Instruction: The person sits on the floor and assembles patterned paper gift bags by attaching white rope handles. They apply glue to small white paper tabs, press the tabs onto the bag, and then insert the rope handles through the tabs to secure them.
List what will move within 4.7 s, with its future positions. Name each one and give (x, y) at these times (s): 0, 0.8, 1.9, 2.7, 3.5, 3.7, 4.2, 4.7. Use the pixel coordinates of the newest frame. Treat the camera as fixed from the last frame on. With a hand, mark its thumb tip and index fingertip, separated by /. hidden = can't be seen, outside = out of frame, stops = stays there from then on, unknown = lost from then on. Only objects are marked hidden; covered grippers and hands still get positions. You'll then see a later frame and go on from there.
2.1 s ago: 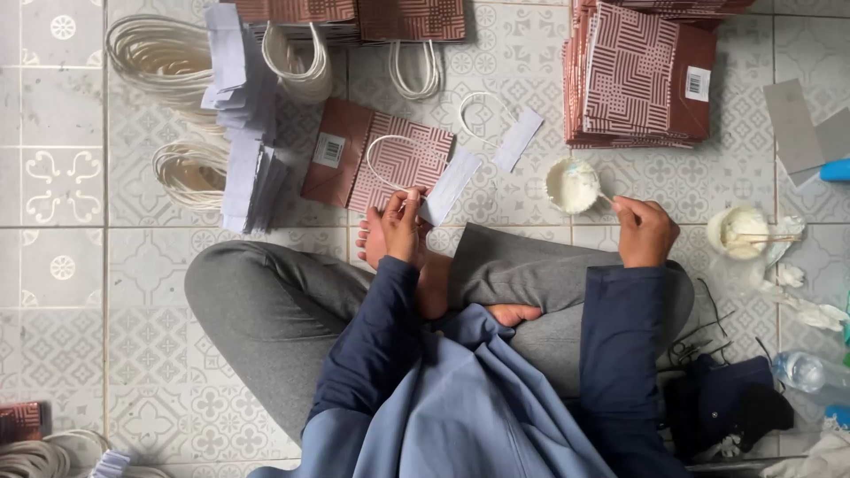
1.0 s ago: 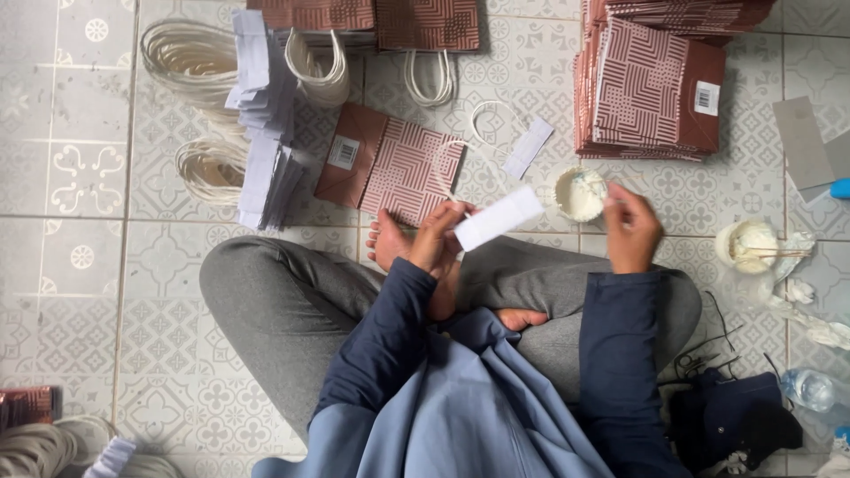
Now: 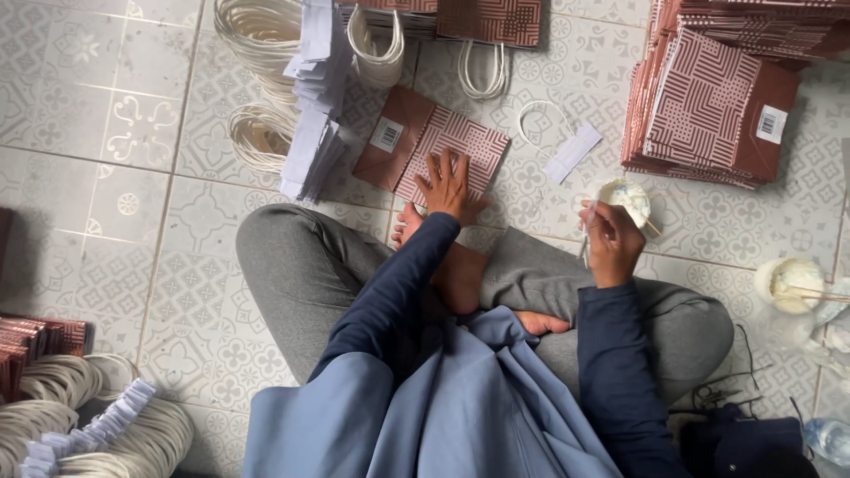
white rope handle with paper tab: (587, 239) (511, 186) (494, 203) (496, 204) (496, 202) (496, 202) (502, 202) (506, 203)
left hand: (482, 198)/(465, 149) (461, 183)/(461, 164) (470, 191)/(467, 177) (473, 194)/(468, 178) (473, 199)/(468, 181) (475, 198)/(469, 183) (485, 171)/(478, 167) (501, 183)/(496, 150)
right hand: (587, 206)/(588, 202) (525, 176)/(519, 169) (511, 182)/(497, 178) (514, 182)/(502, 177) (511, 183)/(505, 181) (512, 183)/(504, 181) (515, 181)/(505, 178) (508, 181)/(510, 176)

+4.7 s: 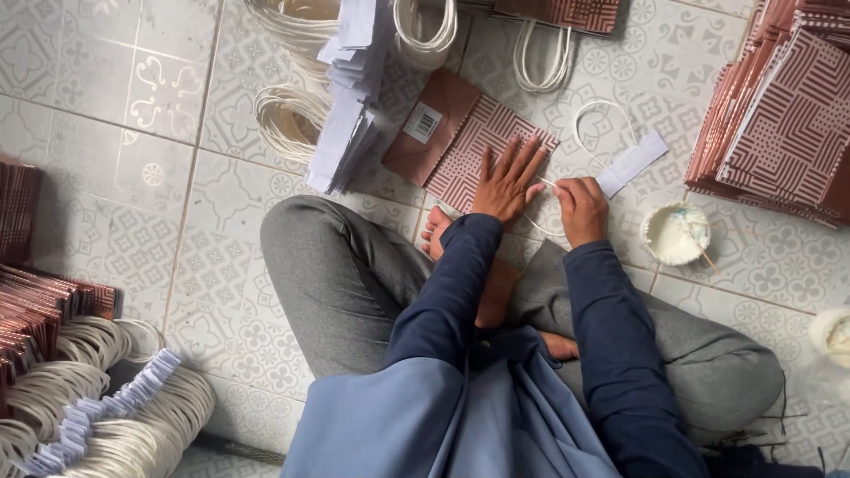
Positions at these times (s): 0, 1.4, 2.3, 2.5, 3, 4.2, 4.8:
patterned copper paper gift bag: (470, 147) (501, 144) (493, 147) (494, 149) (494, 153) (482, 144) (486, 150)
white rope handle with paper tab: (546, 207) hidden (572, 212) (572, 212) (572, 212) (525, 179) (529, 179)
white rope handle with paper tab: (615, 143) (615, 143) (613, 141) (686, 119) (715, 166) (620, 252) (549, 211)
left hand: (545, 189)/(546, 150) (463, 162)/(469, 141) (518, 217)/(545, 190) (538, 224)/(540, 189) (564, 209)/(569, 169) (499, 192)/(507, 171) (502, 195)/(515, 180)
right hand: (553, 187)/(556, 181) (573, 202)/(564, 193) (645, 103)/(642, 105) (685, 143)/(693, 136) (701, 193)/(709, 186) (636, 233)/(628, 228) (566, 194)/(563, 190)

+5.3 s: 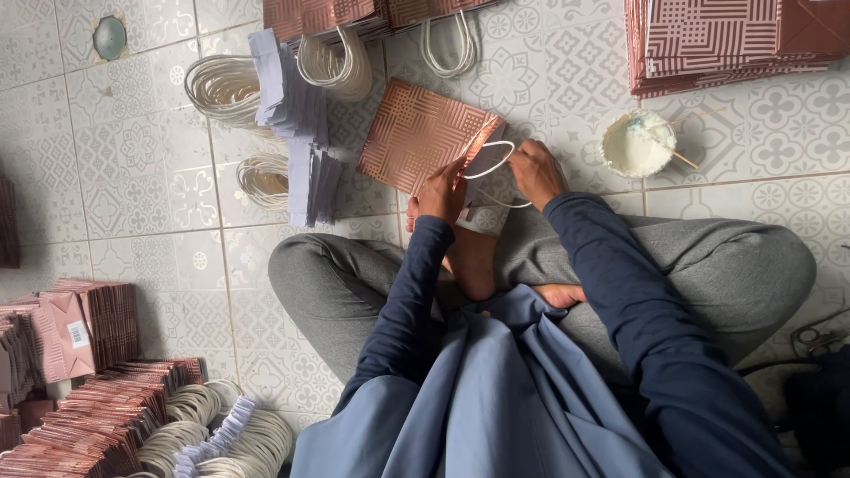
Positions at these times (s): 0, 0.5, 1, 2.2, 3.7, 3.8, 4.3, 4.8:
white rope handle with paper tab: (487, 159) (492, 163) (503, 169) stops

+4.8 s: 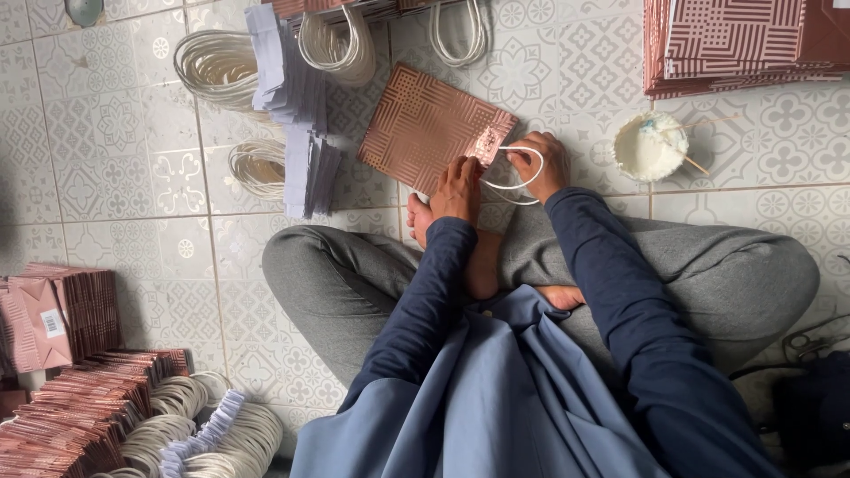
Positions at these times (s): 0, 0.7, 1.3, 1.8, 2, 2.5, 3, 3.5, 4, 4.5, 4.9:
white rope handle with paper tab: (513, 166) (513, 166) (517, 174) (518, 174) (520, 176) (515, 172) (515, 172) (515, 172) (515, 172) (515, 172) (519, 182)
right hand: (509, 156)/(508, 149) (536, 144)/(519, 137) (519, 158)/(513, 151) (518, 158)/(514, 149) (520, 145)/(511, 138) (520, 156)/(519, 146) (514, 159)/(511, 155) (515, 158)/(510, 155) (516, 157)/(510, 156) (539, 152)/(521, 152) (546, 155)/(521, 151)

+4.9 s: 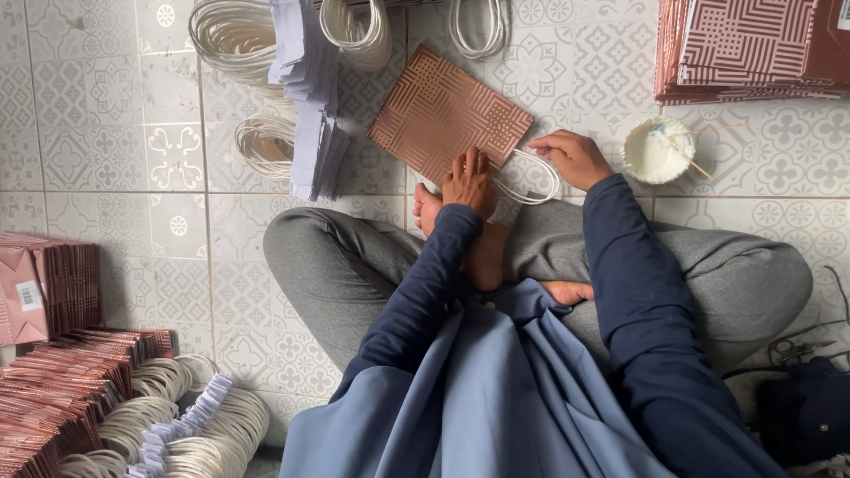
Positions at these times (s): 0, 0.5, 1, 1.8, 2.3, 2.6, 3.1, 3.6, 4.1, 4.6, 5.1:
left hand: (489, 185)/(483, 159) (479, 174)/(475, 168) (477, 176)/(477, 167) (498, 182)/(481, 146) (503, 192)/(491, 158) (484, 187)/(482, 184) (486, 179)/(480, 186) (503, 190)/(493, 155) (527, 190)/(502, 150) (500, 197)/(486, 162) (512, 198)/(496, 165)
right hand: (554, 150)/(529, 144) (497, 206)/(496, 204) (469, 140)/(459, 114) (442, 173)/(431, 132) (454, 177)/(438, 143) (450, 175)/(438, 147) (435, 190)/(419, 157) (458, 154)/(448, 126) (454, 165)/(438, 131) (475, 164)/(453, 129) (447, 192)/(421, 168)

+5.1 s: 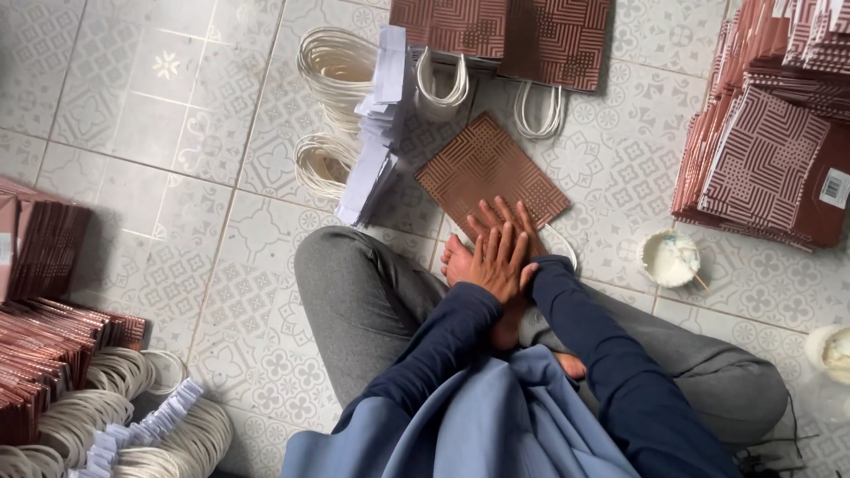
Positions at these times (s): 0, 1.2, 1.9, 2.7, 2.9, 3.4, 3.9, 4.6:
patterned copper paper gift bag: (493, 186) (484, 180) (514, 204) outside (561, 19) (580, 8) (594, 18) (594, 18)
white rope handle with paper tab: (560, 247) (560, 247) (589, 269) (560, 95) (543, 108) (571, 105) stops
white rope handle with paper tab: hidden hidden (587, 271) (554, 101) (539, 113) hidden hidden hidden
left hand: (534, 265)/(527, 232) (498, 216)/(461, 215) (516, 255)/(492, 240) (544, 7)/outside (551, 47)/(536, 40) (600, 47)/(584, 30) (727, 183)/(725, 150) (712, 207)/(711, 169)
right hand: (479, 247)/(463, 219) (497, 208)/(497, 177) (581, 203)/(573, 181) (622, 50)/(634, 29) (598, 72)/(611, 52) (624, 58)/(646, 37) (817, 228)/(849, 223) (805, 229)/(830, 229)

